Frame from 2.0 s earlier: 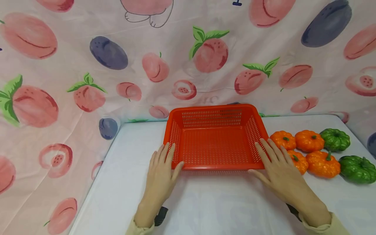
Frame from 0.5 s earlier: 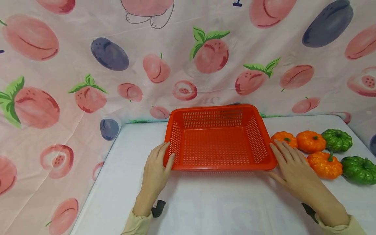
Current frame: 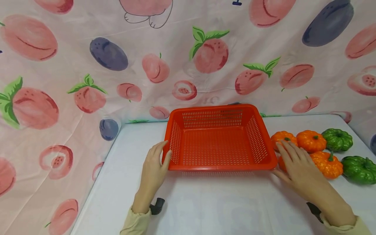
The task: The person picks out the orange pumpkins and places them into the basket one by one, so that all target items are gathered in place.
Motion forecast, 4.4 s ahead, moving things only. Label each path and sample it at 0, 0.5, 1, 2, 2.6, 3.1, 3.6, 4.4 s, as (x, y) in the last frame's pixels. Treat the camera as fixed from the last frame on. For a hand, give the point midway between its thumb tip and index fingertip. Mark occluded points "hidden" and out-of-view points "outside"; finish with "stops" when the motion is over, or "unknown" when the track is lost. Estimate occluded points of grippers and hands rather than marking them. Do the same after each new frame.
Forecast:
small orange pumpkin: (283, 163) (283, 163) (283, 163) (289, 161) (287, 160) (287, 158) (287, 154) (286, 149)
right hand: (274, 157) (279, 156) (282, 156) (284, 161) (283, 161) (282, 159) (281, 155) (281, 148)

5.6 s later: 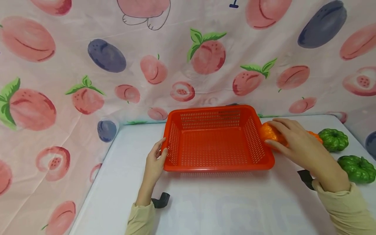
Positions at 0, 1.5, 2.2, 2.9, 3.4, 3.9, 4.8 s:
small orange pumpkin: (271, 133) (250, 127) (241, 128) (235, 126) (232, 126) (230, 127) (227, 130)
right hand: (267, 134) (246, 129) (237, 128) (232, 126) (228, 126) (225, 127) (223, 130)

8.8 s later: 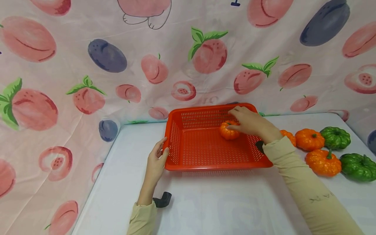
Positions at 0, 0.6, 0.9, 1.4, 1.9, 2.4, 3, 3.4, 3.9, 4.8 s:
right hand: (229, 121) (236, 121) (239, 121) (244, 121) (250, 122) (255, 124) (259, 125) (263, 125) (267, 126) (272, 131)

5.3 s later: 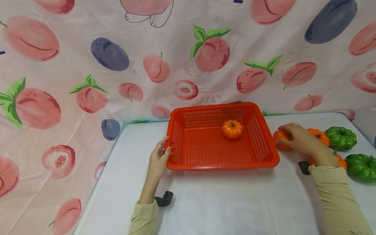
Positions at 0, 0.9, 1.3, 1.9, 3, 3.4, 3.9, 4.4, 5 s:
small orange pumpkin: (285, 140) (284, 139) (282, 137) (281, 133) (280, 125) (278, 122) (271, 122) (263, 122) (254, 124)
right hand: (277, 135) (275, 135) (274, 133) (274, 130) (273, 124) (271, 122) (265, 122) (258, 122) (250, 124)

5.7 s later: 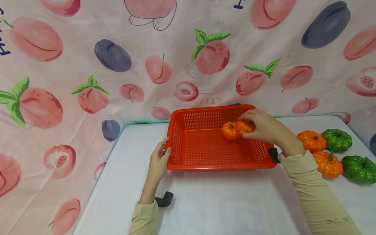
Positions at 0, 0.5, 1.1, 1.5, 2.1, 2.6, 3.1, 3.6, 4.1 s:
small orange pumpkin: (246, 127) (240, 132) (238, 137) (237, 139) (236, 142) (237, 142) (237, 144) (238, 146) (238, 147)
right hand: (240, 127) (235, 132) (232, 135) (230, 136) (229, 139) (229, 139) (230, 141) (231, 145) (231, 147)

